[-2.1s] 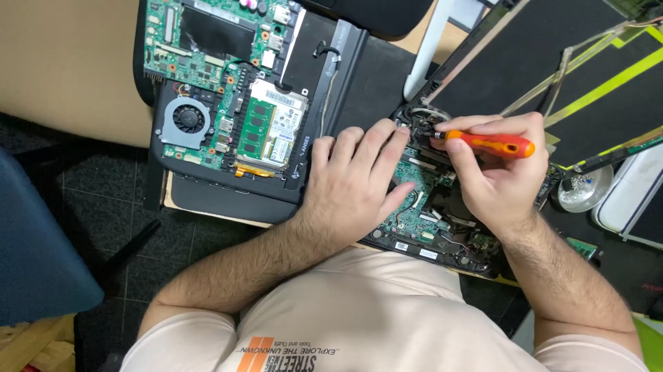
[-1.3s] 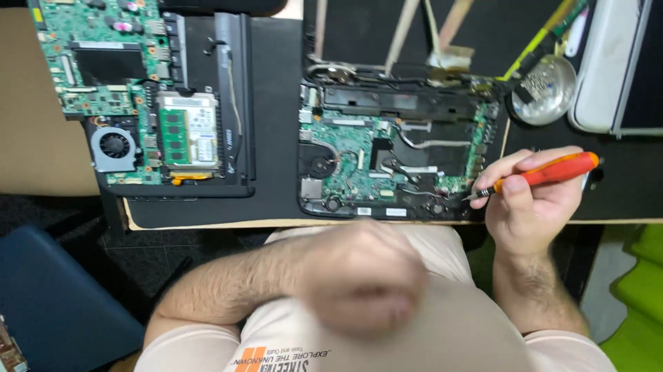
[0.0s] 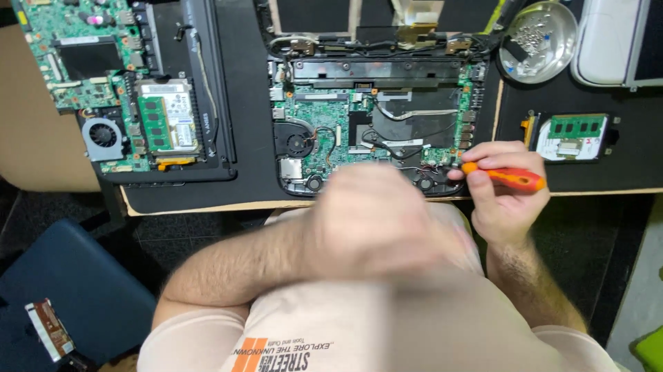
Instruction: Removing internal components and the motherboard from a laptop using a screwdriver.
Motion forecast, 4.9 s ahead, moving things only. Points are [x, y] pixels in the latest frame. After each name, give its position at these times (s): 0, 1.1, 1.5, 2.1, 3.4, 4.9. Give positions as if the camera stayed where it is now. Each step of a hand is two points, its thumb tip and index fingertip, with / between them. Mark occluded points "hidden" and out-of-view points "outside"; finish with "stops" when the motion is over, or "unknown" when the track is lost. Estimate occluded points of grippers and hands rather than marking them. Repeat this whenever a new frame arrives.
orange-red screwdriver: [491, 176] [449, 188] [448, 184] [454, 170] [450, 178] [480, 169]
left hand: [437, 251]/[432, 249] [406, 174]/[414, 165] [404, 174]/[412, 166] [403, 173]/[411, 167] [403, 174]/[414, 164] [408, 161]/[417, 152]
right hand: [477, 169]/[486, 164] [437, 208]/[435, 176] [459, 216]/[476, 165] [488, 177]/[458, 167] [442, 204]/[470, 166] [495, 172]/[492, 154]

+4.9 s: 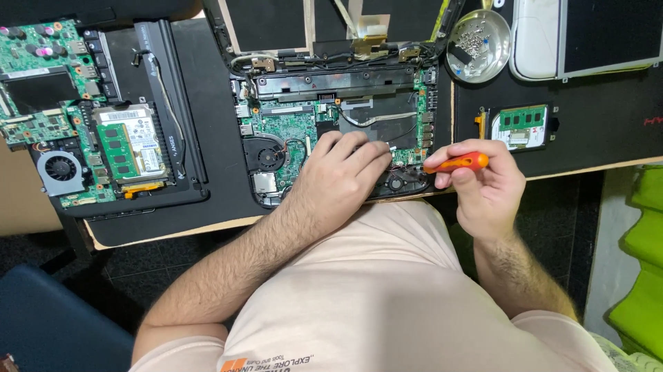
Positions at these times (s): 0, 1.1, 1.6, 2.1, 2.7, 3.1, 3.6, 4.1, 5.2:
orange-red screwdriver: [445, 165] [431, 169] [430, 173] [424, 180] [431, 164] [437, 145] [432, 131] [439, 135] [419, 180]
left hand: [380, 164]/[387, 156] [395, 161]/[388, 145] [397, 160]/[387, 146] [397, 158]/[386, 146] [399, 148]/[386, 145] [394, 149]/[386, 148] stops
right hand: [459, 167]/[455, 151] [443, 179]/[445, 158] [434, 183]/[435, 163] [417, 196]/[433, 173] [464, 174]/[450, 150] [430, 144]/[459, 120] [422, 129]/[445, 101] [429, 131]/[455, 103] [431, 196]/[425, 173]

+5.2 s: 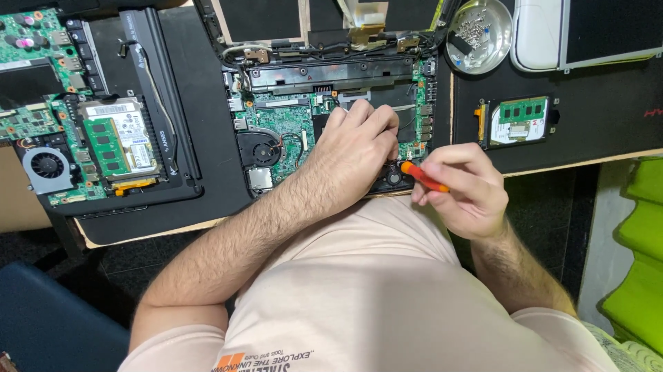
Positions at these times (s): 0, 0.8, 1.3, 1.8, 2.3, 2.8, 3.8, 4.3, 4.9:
orange-red screwdriver: [417, 175] [413, 182] [418, 176] [431, 164] [433, 164] [436, 162] [482, 134] [554, 34] outside
left hand: [390, 146]/[385, 156] [387, 144]/[381, 156] [387, 146]/[385, 157] [389, 148]/[386, 151] [390, 156]/[385, 148] [389, 157]/[386, 149] [389, 156]/[393, 150] [373, 173]/[358, 171] [376, 171]/[362, 170]
right hand: [430, 191]/[424, 167] [433, 203]/[412, 188] [454, 188]/[425, 170] [481, 172]/[451, 159] [486, 169]/[455, 157] [492, 167]/[461, 155] [546, 139]/[521, 123] [530, 27]/[540, 18] outside

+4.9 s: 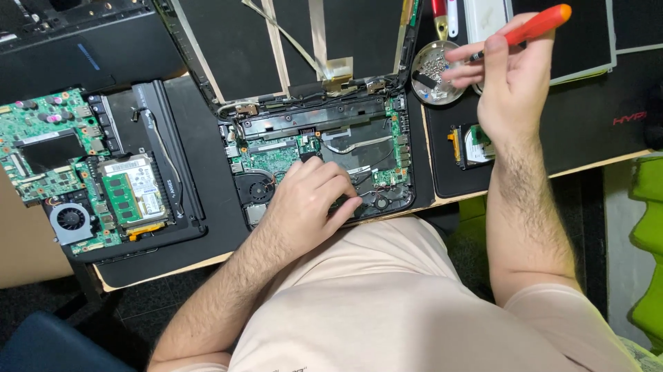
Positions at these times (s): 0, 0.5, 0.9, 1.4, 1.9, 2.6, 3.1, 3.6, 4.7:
orange-red screwdriver: [510, 37] [428, 98] [417, 94] [413, 93] [418, 90] [414, 91] [411, 93] [407, 88] [445, 86]
left hand: [361, 197]/[347, 197] [371, 182]/[384, 167] [372, 186]/[375, 170] [370, 179]/[368, 171] [367, 182]/[363, 171] [372, 183]/[371, 175] stops
right hand: [498, 33]/[500, 33] [417, 102]/[456, 74] [401, 95]/[440, 71] [427, 89]/[429, 82] [449, 79]/[427, 60] [439, 80]/[434, 67] [430, 79]/[426, 79] [437, 72]/[407, 57] [465, 73]/[451, 70]

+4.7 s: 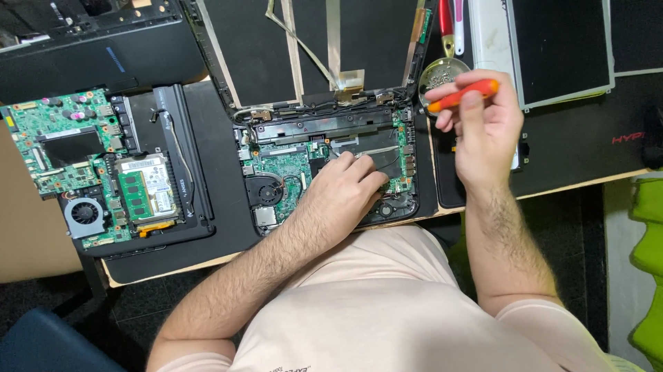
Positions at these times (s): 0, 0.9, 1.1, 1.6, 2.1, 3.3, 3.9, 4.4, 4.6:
orange-red screwdriver: [452, 100] [509, 92] [512, 79] [520, 80] [471, 151] [453, 214] [421, 218] stops
small L-shaped green circuit board: [406, 159] [406, 159] [406, 159] [406, 159] [404, 151] [371, 209] [374, 221] stops
left hand: [378, 187]/[381, 179] [381, 191]/[379, 178] [377, 189]/[379, 177] [382, 192]/[380, 179] [377, 191]/[376, 179] [347, 191]/[347, 187] [357, 205]/[352, 207] [365, 208]/[359, 205] [364, 207]/[360, 205]
right hand: [471, 88]/[458, 85] [486, 84]/[494, 83] [496, 65]/[500, 70] [521, 72]/[505, 74] [428, 158]/[456, 157] [424, 222]/[439, 222] [390, 220]/[412, 215] [389, 220]/[409, 220] [394, 221]/[411, 223]

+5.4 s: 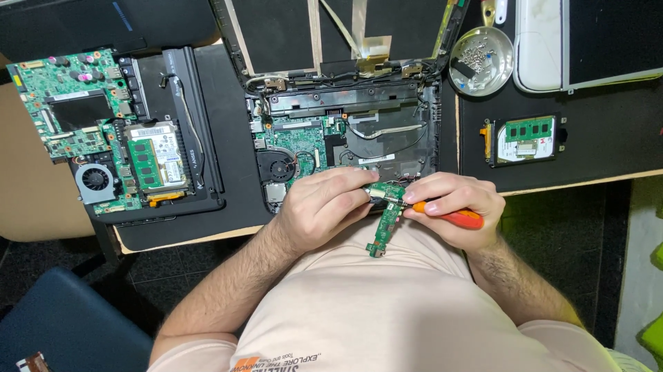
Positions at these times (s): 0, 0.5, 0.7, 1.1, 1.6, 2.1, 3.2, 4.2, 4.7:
orange-red screwdriver: [435, 212] [466, 199] [461, 202] [423, 211] [575, 206] [560, 208] [477, 194] [597, 179] [599, 141]
small L-shaped green circuit board: [390, 215] [389, 207] [386, 204] [390, 197] [526, 187] [505, 184] [517, 176] stops
short black ribbon cable with white ends: [371, 191] [372, 189] [373, 187] [368, 178] [400, 185] [406, 184] [425, 193] [559, 152] [541, 107]
left hand: [377, 204]/[370, 199] [380, 193]/[371, 192] [379, 188]/[371, 190] [367, 174]/[367, 179] [398, 183]/[396, 189] [407, 181]/[411, 186] [419, 199]/[419, 199] [406, 199]/[409, 173] [362, 193]/[363, 187]
right hand: [405, 214]/[422, 214] [438, 203]/[439, 199] [424, 208]/[417, 208] [418, 250]/[385, 212] [542, 190]/[587, 173] [519, 185]/[554, 171] [428, 204]/[430, 198] [563, 153]/[564, 152] [581, 110]/[596, 98]

